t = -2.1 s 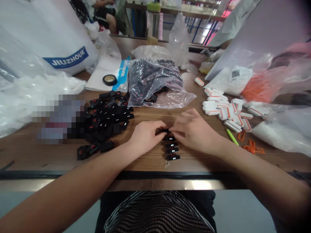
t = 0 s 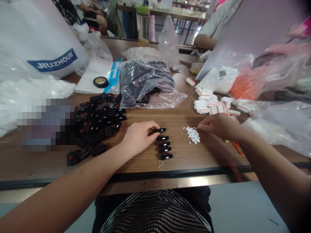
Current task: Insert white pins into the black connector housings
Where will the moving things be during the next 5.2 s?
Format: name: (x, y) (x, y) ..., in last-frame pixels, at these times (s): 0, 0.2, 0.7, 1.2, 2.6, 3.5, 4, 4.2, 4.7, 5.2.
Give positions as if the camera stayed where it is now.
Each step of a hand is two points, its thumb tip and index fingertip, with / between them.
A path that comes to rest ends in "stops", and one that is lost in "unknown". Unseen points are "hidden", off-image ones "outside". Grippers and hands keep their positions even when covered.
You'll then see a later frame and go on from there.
black connector housing: hidden hidden hidden hidden hidden (145, 96) (151, 98) (156, 98) (154, 111) (155, 123)
left hand: (157, 133)/(159, 131) (157, 133)/(159, 131) (158, 134)/(159, 131) (157, 133)/(159, 130) (156, 133)/(159, 132) (156, 136)/(159, 133) (150, 134)/(157, 129) (153, 128)/(156, 126) (154, 121)/(152, 110) (155, 126)/(156, 123)
right hand: (201, 126)/(200, 129) (200, 126)/(200, 129) (199, 126)/(199, 129) (162, 129)/(163, 130) (161, 129)/(162, 131) (143, 98)/(147, 98) (152, 105)/(149, 99) (156, 104)/(152, 98) (153, 112)/(149, 106) (178, 118)/(175, 118)

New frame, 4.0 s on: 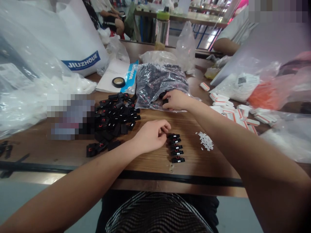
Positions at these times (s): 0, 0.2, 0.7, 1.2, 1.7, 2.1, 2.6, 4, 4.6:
black connector housing: (165, 101) (169, 101) (168, 113) (167, 126) (169, 127) stops
small white pin: hidden hidden hidden hidden hidden (212, 132) (214, 133) (172, 128) hidden
left hand: (162, 135)/(170, 132) (166, 130)/(169, 129) (167, 123)/(166, 112) (167, 128)/(168, 125) (167, 130)/(169, 127) stops
right hand: (165, 107)/(162, 101) (168, 107)/(165, 101) (168, 114)/(164, 108) (193, 123)/(188, 122) (212, 135)/(207, 134) (218, 133)/(214, 132) (218, 131)/(219, 136) (174, 128)/(175, 130) (175, 127)/(175, 130)

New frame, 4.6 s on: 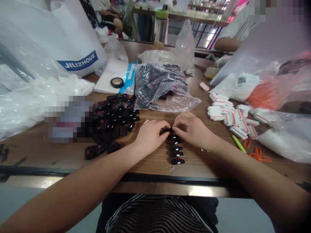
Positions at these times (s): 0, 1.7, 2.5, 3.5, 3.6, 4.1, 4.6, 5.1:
small white pin: hidden hidden (212, 136) (210, 134) (212, 133) (188, 129) hidden hidden
right hand: (174, 128)/(175, 131) (210, 131)/(210, 133) (215, 133)/(213, 134) (217, 135)/(212, 132) (217, 134)/(214, 134) (191, 128)/(190, 130) (174, 128)/(171, 130) (172, 129)/(171, 132)

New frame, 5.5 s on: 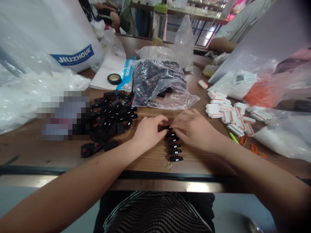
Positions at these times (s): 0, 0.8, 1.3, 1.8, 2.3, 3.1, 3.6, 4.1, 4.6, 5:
green-handled awl: (233, 137) (235, 140) (267, 137) (219, 150) (208, 156) (208, 159) (217, 159) (213, 148) (208, 150) (208, 152)
black connector housing: (176, 158) (176, 158) (176, 159) (175, 161) (175, 161) (174, 163) (175, 164) (140, 143) stops
left hand: (166, 130)/(168, 123) (162, 131)/(168, 121) (178, 164)/(177, 159) (175, 166)/(176, 163) (174, 165)/(174, 163) (175, 165)/(175, 163) (173, 167)/(174, 165) (143, 144)/(144, 138) (174, 159)/(174, 156) (173, 158)/(174, 157)
right hand: (175, 128)/(171, 130) (235, 142)/(236, 145) (251, 138)/(249, 137) (209, 147)/(204, 150) (201, 150)/(196, 155) (202, 154)/(197, 158) (206, 154)/(200, 160) (206, 143)/(200, 146) (200, 146)/(195, 149) (201, 148)/(195, 152)

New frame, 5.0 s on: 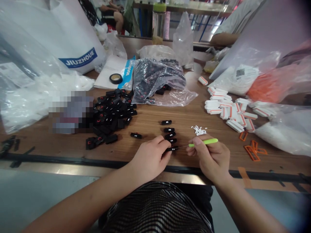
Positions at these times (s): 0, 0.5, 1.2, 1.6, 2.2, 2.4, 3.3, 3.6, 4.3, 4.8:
green-handled awl: (199, 144) (197, 149) (203, 144) (198, 144) (200, 131) (196, 133) (197, 136) (196, 136) (197, 139) (197, 139)
left hand: (169, 152)/(170, 151) (169, 152)/(170, 151) (169, 152)/(170, 150) (169, 152)/(170, 151) (167, 146)/(168, 143) (167, 144)/(169, 140) (169, 145)/(170, 145) stops
right hand: (194, 141)/(189, 145) (188, 147)/(185, 150) (198, 142)/(192, 147) (193, 141)/(189, 145) (194, 128)/(191, 133) (191, 129)/(187, 135) (192, 132)/(188, 138) (190, 134)/(187, 141) (191, 137)/(188, 142) (192, 137)/(187, 142)

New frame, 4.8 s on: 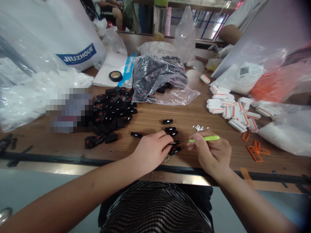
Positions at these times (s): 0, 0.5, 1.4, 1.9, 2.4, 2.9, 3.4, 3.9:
green-handled awl: (200, 139) (200, 140) (203, 139) (200, 136) (209, 127) (200, 126) (199, 126) (198, 129)
left hand: (171, 145)/(171, 145) (170, 145)/(171, 145) (171, 145)/(172, 145) (171, 145)/(172, 145) (172, 150)/(175, 148) (171, 138)/(170, 136) stops
right hand: (194, 137)/(190, 142) (194, 137)/(191, 145) (197, 135)/(192, 144) (194, 133)/(190, 139) (202, 121)/(198, 128) (196, 121)/(190, 128) (193, 122)/(189, 130) (194, 126)/(189, 133)

